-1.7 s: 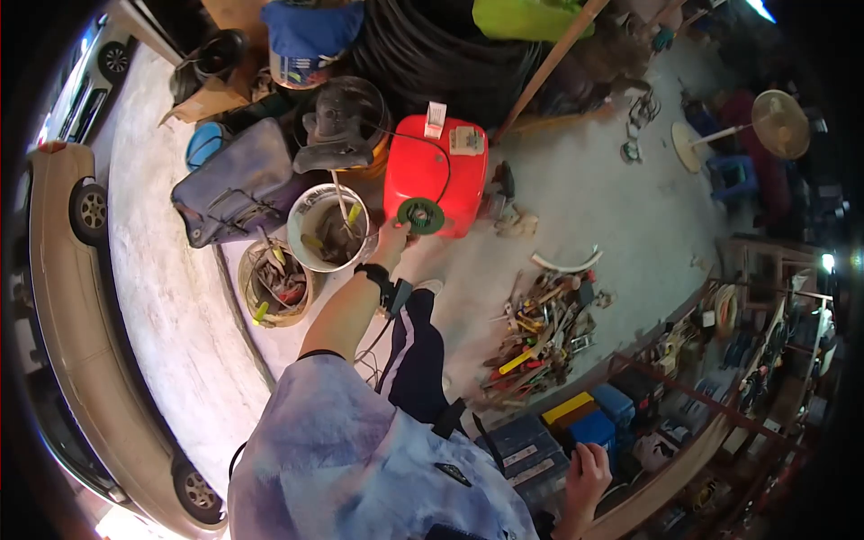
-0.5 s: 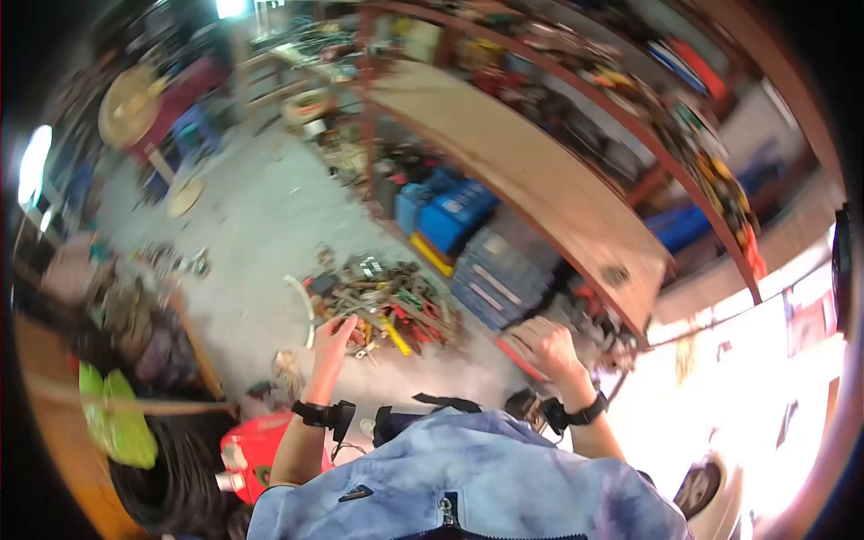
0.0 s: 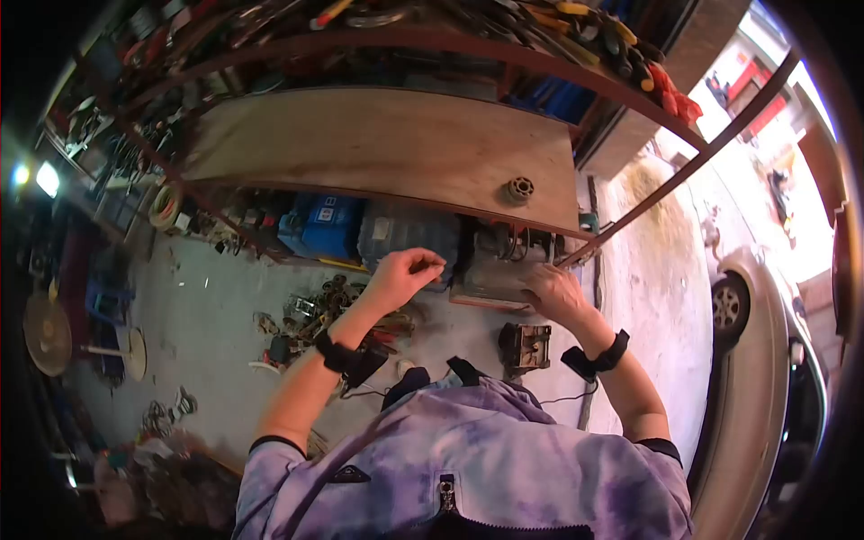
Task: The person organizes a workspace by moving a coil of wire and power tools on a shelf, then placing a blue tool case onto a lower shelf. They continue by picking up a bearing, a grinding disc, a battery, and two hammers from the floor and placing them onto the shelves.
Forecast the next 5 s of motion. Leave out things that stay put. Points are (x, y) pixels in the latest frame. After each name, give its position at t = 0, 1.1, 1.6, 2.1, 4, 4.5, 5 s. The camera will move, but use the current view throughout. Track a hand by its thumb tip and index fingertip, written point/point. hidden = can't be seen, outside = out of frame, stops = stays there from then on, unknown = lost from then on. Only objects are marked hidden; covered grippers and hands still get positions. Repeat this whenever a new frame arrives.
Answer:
round metal bearing: (518, 190) (533, 183) (538, 182) (556, 136) (554, 125) stops
left hand: (439, 270)/(442, 265) (530, 170)/(535, 177) (529, 164)/(528, 179) (534, 144)/(535, 158) (340, 449)/(344, 449) (335, 460)/(341, 458) (278, 383)/(283, 382)
right hand: (529, 294)/(530, 282) (531, 197)/(538, 171) (537, 195)/(543, 168) (553, 144)/(558, 133) (527, 317)/(527, 317) (495, 307)/(495, 306) (424, 357)/(427, 352)

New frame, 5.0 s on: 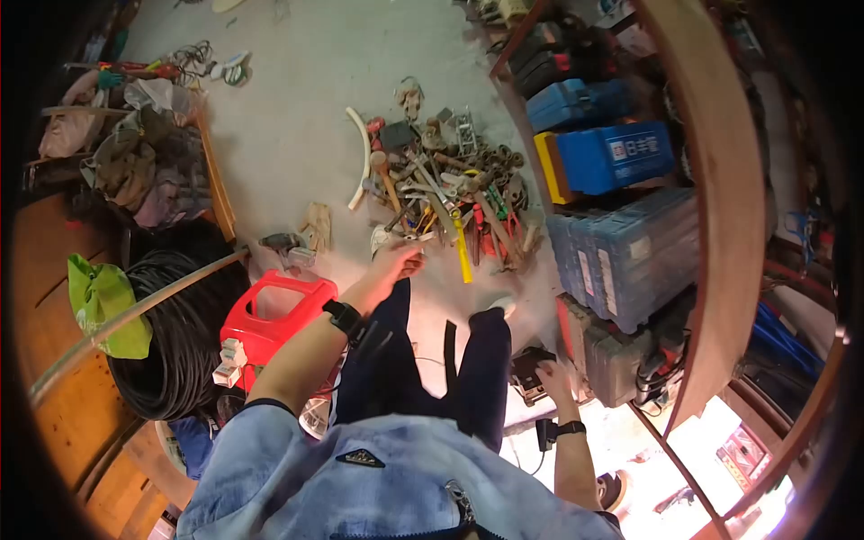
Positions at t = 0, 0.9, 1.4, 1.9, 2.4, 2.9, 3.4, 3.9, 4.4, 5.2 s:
yellow-handled sledgehammer with red head: (462, 244) (461, 236) (463, 225) (482, 253) (491, 266) (481, 269) (492, 326) (487, 380) (438, 242) hidden
left hand: (418, 247)/(423, 248) (453, 226)/(447, 230) (461, 233)/(469, 244) (494, 252)/(493, 259) (508, 288)/(504, 293) (435, 267)/(443, 268) (255, 233)/(263, 240) (198, 243)/(209, 236) (178, 93)/(189, 93) outside
right hand: (540, 369)/(542, 364) (458, 259)/(461, 257) (476, 253)/(469, 252) (497, 291)/(488, 293) (492, 316)/(487, 316) (496, 319)/(490, 318) (509, 373)/(501, 372) (508, 399)/(506, 403) (444, 293)/(438, 296) unknown

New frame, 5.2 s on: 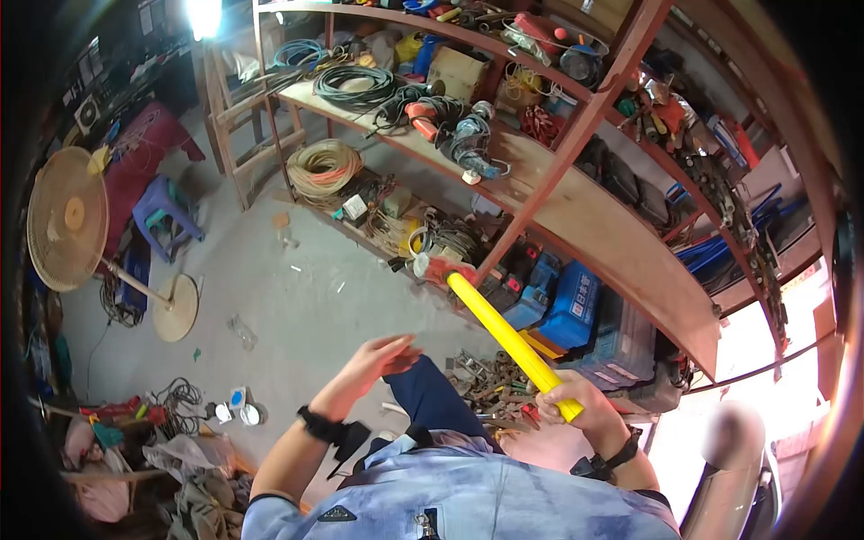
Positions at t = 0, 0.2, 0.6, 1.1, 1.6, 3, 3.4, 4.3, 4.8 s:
yellow-handled sledgehammer with red head: (502, 333) (490, 274) (501, 217) (519, 198) (510, 247) (583, 194) (583, 196) (577, 209) (577, 209)
left hand: (404, 341)/(416, 338) (456, 255)/(467, 259) (504, 212)/(503, 205) (517, 198)/(525, 195) (498, 254)/(513, 266) (537, 213)/(538, 219) (543, 224)/(544, 231) (498, 228)/(501, 234) (462, 233)/(469, 243)
right hand: (556, 394)/(538, 393) (538, 341)/(526, 338) (523, 294)/(528, 290) (512, 270)/(522, 272) (444, 318)/(458, 327) (569, 214)/(570, 218) (570, 229)/(579, 231) (544, 338)/(549, 340) (332, 429)/(330, 433)

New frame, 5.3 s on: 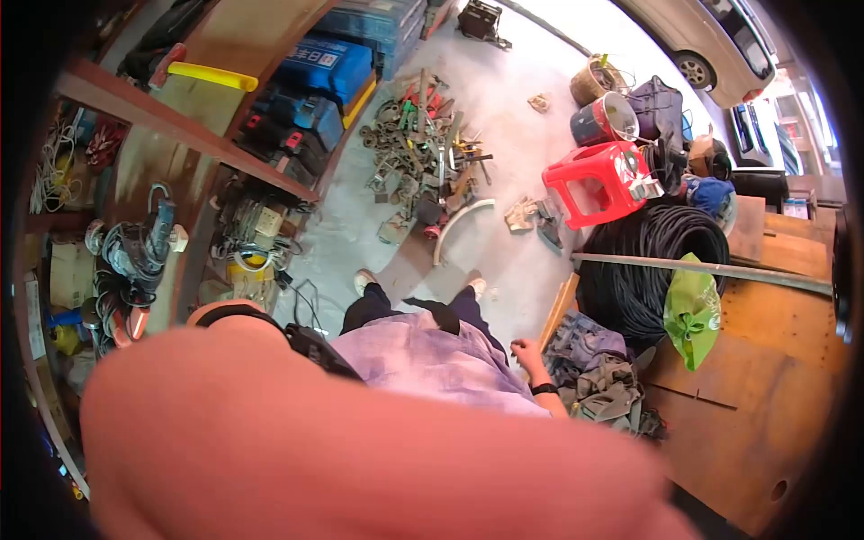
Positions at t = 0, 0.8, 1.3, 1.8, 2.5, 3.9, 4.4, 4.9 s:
black power tool battery with red latch: (429, 212) (429, 212) (429, 212) (429, 212) (429, 212) (424, 215) (419, 229) (421, 230)
left hand: (502, 432)/(492, 434) (423, 270)/(411, 237) (415, 202)/(414, 185) (440, 203)/(430, 188) (532, 213)/(512, 206) (465, 201)/(464, 198) (454, 211)/(453, 208) (454, 221)/(452, 219)
right hand: (513, 346)/(513, 345) (580, 262)/(578, 260) (573, 222)/(572, 220) (582, 181)/(581, 180) (592, 141)/(589, 140) (425, 208)/(426, 206) (422, 228)/(418, 215) (417, 230)/(416, 212)

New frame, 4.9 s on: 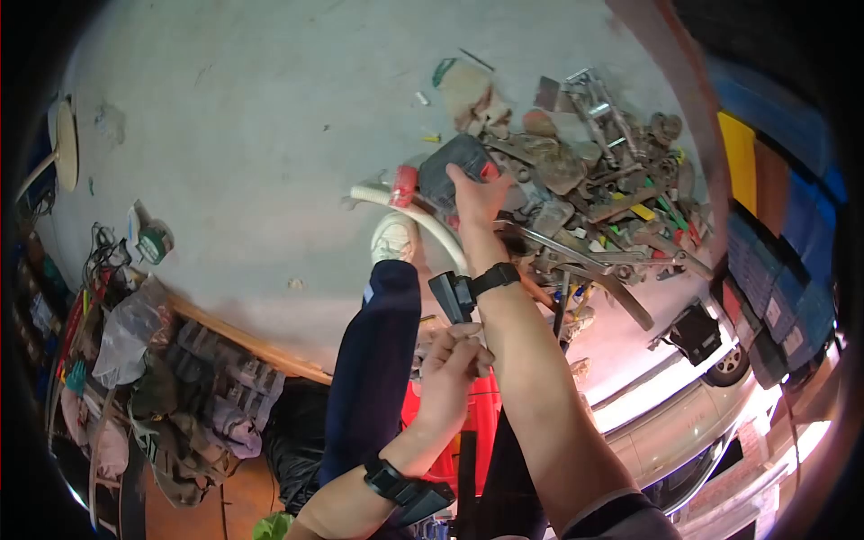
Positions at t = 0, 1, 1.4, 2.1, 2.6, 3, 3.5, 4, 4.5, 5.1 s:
black power tool battery with red latch: (454, 173) (636, 489) hidden hidden hidden hidden hidden hidden hidden hidden
left hand: (474, 340)/(480, 328) (584, 442)/(601, 437) unknown
right hand: (457, 167)/(503, 172) (607, 525)/(645, 471) unknown

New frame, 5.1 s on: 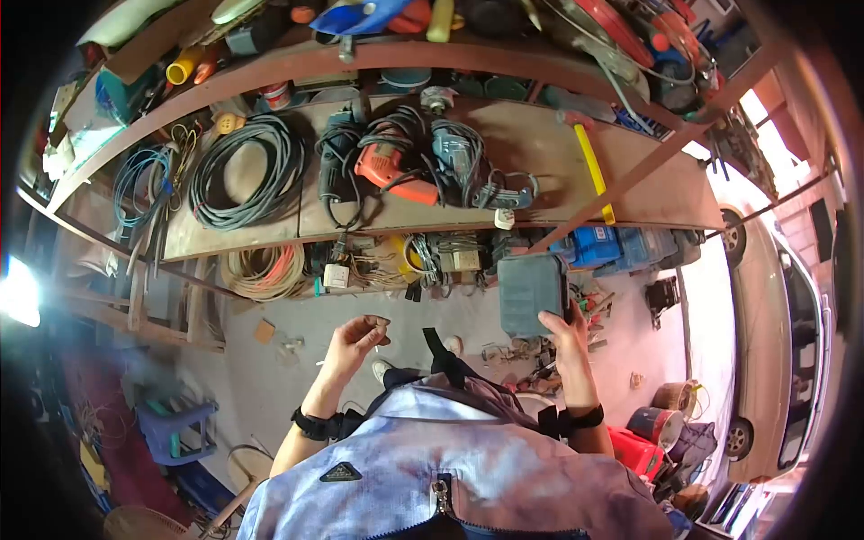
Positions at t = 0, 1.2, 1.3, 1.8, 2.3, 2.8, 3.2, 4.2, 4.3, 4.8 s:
black power tool battery with red latch: (532, 296) (376, 346) (367, 352) (335, 350) (339, 312) (396, 271) (333, 322) (313, 352) (317, 344) (412, 277)
left hand: (383, 329)/(387, 325) (342, 358)/(351, 327) (333, 363)/(345, 329) (296, 351)/(333, 326) (276, 345)/(322, 319) (317, 374)/(321, 312) (320, 349)/(325, 311) (298, 380)/(300, 333) (292, 372)/(303, 323) (271, 235)/(245, 203)
right hand: (546, 317)/(553, 295) (407, 365)/(386, 306) (399, 369)/(372, 313) (360, 367)/(335, 295) (369, 282)/(361, 281) (413, 250)/(383, 260) (348, 312)/(345, 275) (334, 363)/(326, 309) (339, 356)/(333, 299) (431, 291)/(437, 249)

